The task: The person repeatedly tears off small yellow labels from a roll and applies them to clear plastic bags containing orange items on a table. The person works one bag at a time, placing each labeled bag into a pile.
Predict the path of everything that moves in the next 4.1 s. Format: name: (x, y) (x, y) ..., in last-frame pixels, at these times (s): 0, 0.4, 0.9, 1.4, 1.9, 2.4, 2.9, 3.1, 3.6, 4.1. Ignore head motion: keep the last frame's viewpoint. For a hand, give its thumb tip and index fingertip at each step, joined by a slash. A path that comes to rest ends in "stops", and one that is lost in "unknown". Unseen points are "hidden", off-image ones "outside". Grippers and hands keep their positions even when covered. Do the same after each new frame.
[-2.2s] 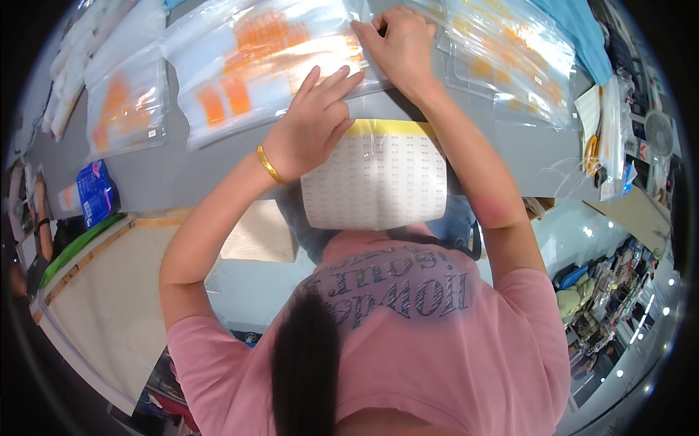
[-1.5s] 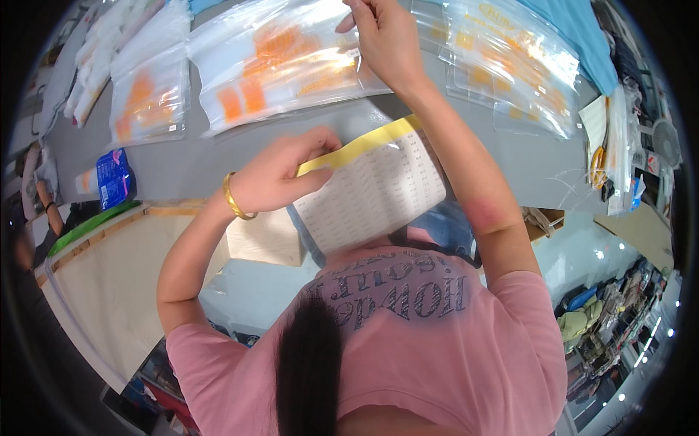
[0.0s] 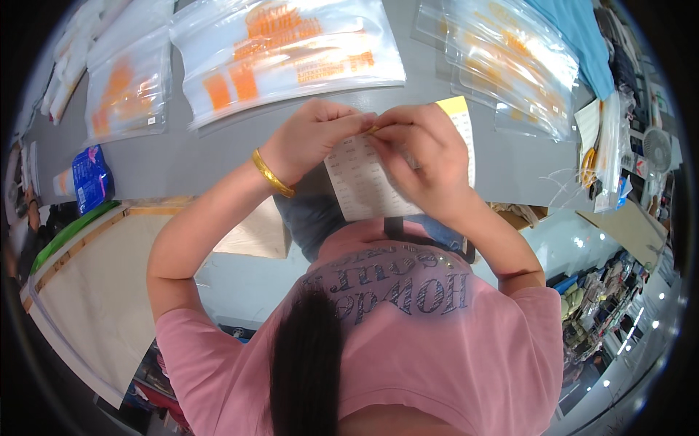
white label sheet with yellow edge: (388, 174) (378, 172) (390, 163) (388, 160) (386, 164) (385, 173) (377, 170) (399, 162) (390, 181) (415, 150)
clear plastic bag with orange print: (284, 57) (284, 57) (284, 57) (284, 57) (284, 57) (276, 51) (293, 38) (495, 54) (515, 63) (515, 63)
left hand: (363, 121)/(375, 130) (367, 120)/(366, 132) (356, 126)/(349, 122) (355, 119)/(352, 113) (351, 118)/(343, 118) (338, 163)/(332, 154) (308, 165)/(319, 175) (319, 133)/(335, 152) (352, 126)/(362, 147) (350, 126)/(343, 119)
right hand: (379, 144)/(379, 131) (385, 134)/(389, 126) (387, 59)/(391, 61) (379, 72)/(390, 68) (377, 26)/(395, 29) (370, 13)/(378, 16) outside (559, 26)/(549, 21) (370, 147)/(372, 136) (394, 54)/(396, 52)

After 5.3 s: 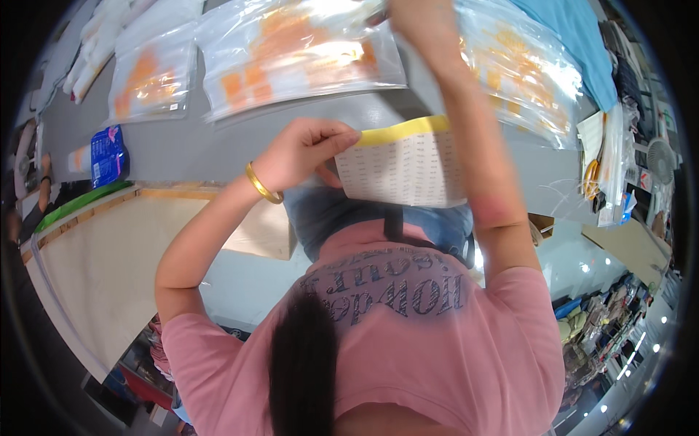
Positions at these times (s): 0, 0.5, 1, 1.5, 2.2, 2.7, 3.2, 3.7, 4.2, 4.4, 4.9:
white label sheet with yellow edge: (402, 162) (427, 152) (397, 180) (395, 150) (398, 155) (390, 170) (387, 155) (364, 155) (349, 155) (346, 149) (348, 148)
clear plastic bag with orange print: (300, 46) (503, 63) (503, 63) (503, 63) (503, 63) (503, 63) hidden hidden hidden hidden hidden
clear plastic bag with orange print: hidden (296, 57) (296, 57) (296, 57) (296, 57) (292, 55) (494, 56) (498, 63) stops
left hand: (353, 144)/(352, 151) (360, 106)/(372, 129) (359, 109)/(371, 130) (357, 104)/(347, 105) (361, 107)/(356, 101) (352, 120)/(345, 118) (329, 111)/(320, 119) (360, 109)/(348, 82) (371, 99)/(375, 113) (368, 99)/(367, 119) (367, 97)/(375, 113)
right hand: outside (473, 92)/(480, 72) (379, 140)/(376, 124) (422, 62)/(418, 62) (386, 43)/(405, 38) outside (552, 30)/(552, 30) (404, 126)/(399, 83) (397, 113)/(390, 93) (389, 113)/(387, 96) (389, 108)/(391, 92)

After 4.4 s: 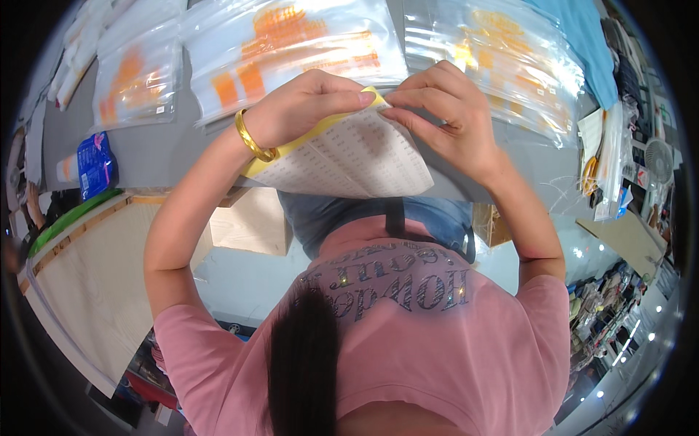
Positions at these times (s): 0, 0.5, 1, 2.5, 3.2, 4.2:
white label sheet with yellow edge: (347, 153) (350, 152) (359, 164) (322, 181) (356, 161) (358, 156)
clear plastic bag with orange print: (289, 49) (289, 49) (289, 49) (306, 40) (508, 60) (508, 60)
left hand: (371, 100)/(369, 119) (370, 97)/(377, 112) (360, 112)/(348, 111) (325, 137)/(321, 154) (374, 106)/(375, 123) (367, 98)/(364, 92)
right hand: (394, 115)/(392, 98) (394, 108)/(396, 93) (436, 73)/(432, 66) outside (394, 125)/(395, 109) (402, 45)/(418, 42)

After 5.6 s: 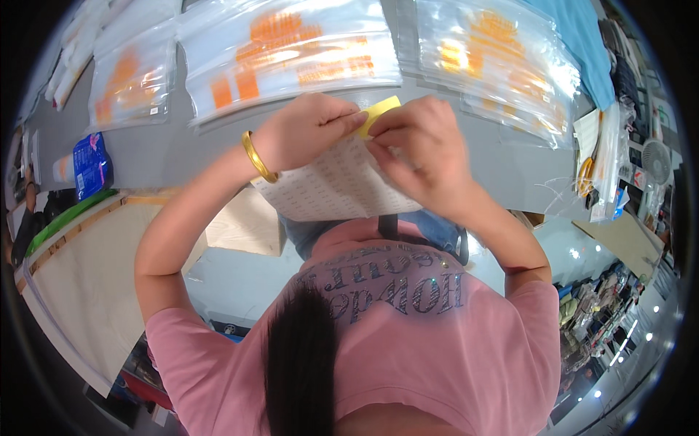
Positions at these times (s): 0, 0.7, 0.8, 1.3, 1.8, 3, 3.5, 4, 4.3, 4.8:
white label sheet with yellow edge: (339, 178) (351, 165) (351, 163) (328, 189) (332, 187) (360, 168) (354, 160) (350, 161) (360, 164) (336, 172)
clear plastic bag with orange print: (286, 54) (286, 54) (286, 54) (277, 55) (273, 53) (505, 62) stops
small white sticker: hidden hidden hidden hidden hidden hidden (403, 54) (362, 62) hidden hidden
left hand: (355, 128)/(344, 136) (348, 113)/(347, 107) (352, 110)/(351, 106) (313, 174)/(316, 164) (313, 168)/(311, 178) (365, 117)/(366, 134) (338, 118)/(338, 113) (343, 114)/(342, 105) (339, 132)/(343, 121) (301, 157)/(302, 167)
right hand: (383, 146)/(385, 138) (382, 62)/(398, 50) (381, 43)/(406, 36) (373, 26)/(387, 28) (361, 26)/(374, 32) (408, 137)/(406, 118) (410, 69)/(411, 69) (370, 60)/(388, 50) (364, 27)/(384, 31) outside

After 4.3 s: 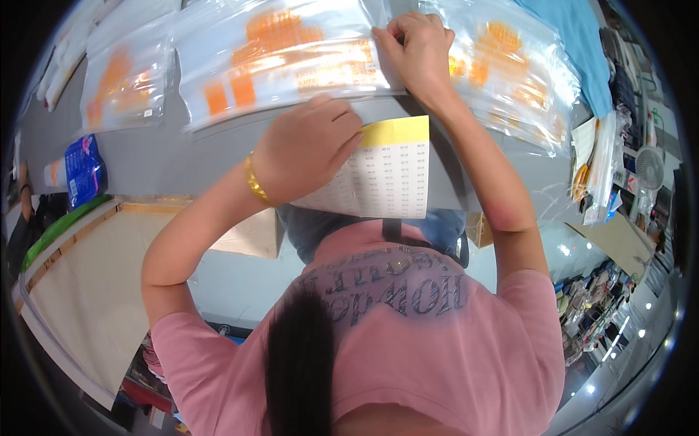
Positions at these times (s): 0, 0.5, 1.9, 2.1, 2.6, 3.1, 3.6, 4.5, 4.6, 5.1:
white label sheet with yellow edge: (369, 174) (344, 181) (366, 172) (366, 167) (376, 182) (358, 188) (366, 190) (378, 171) stops
clear plastic bag with orange print: (282, 60) (293, 46) (503, 73) (503, 73) (503, 73) hidden hidden hidden hidden hidden
clear plastic bag with orange print: hidden hidden (277, 62) (277, 62) (280, 57) (444, 29) (500, 71) stops
left hand: (349, 141)/(352, 130) (310, 166)/(308, 176) (347, 129)/(342, 123) (347, 119)/(344, 111) (346, 160)/(346, 151) (323, 173)/(326, 173) (362, 141)/(366, 149) (349, 138)/(346, 130) (349, 139)/(345, 131) (349, 141)/(342, 135)
right hand: (373, 31)/(393, 36) outside (383, 61)/(387, 64) (373, 68)/(387, 65) (371, 29)/(388, 32) outside (391, 164)/(396, 156) (387, 71)/(390, 71) (389, 73)/(390, 72) (398, 65)/(415, 48)

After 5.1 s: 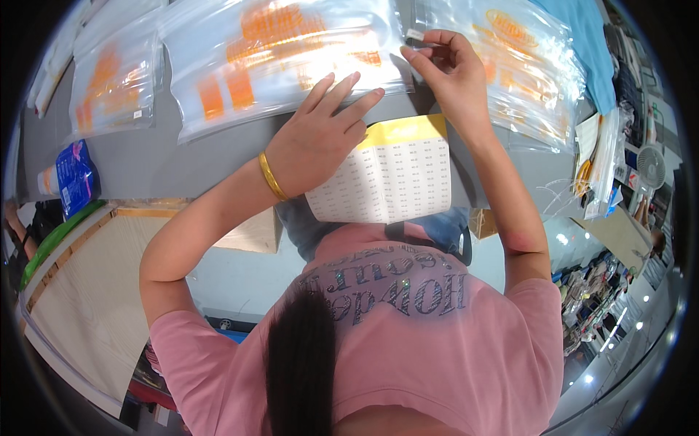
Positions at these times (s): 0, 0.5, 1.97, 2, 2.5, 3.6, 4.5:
clear plastic bag with orange print: (278, 61) (278, 61) (279, 52) (280, 52) (489, 50) (510, 66) (510, 66)
left hand: (352, 137)/(345, 131) (354, 138)/(345, 131) (330, 186)/(329, 172) (329, 191)/(329, 177) (339, 150)/(344, 159) (351, 134)/(349, 125) (335, 177)/(338, 170)
right hand: (404, 57)/(421, 40) (405, 58)/(424, 28) (374, 19)/(399, 20) (375, 11)/(398, 13) (562, 26)/(559, 24) (387, 60)/(389, 60) outside

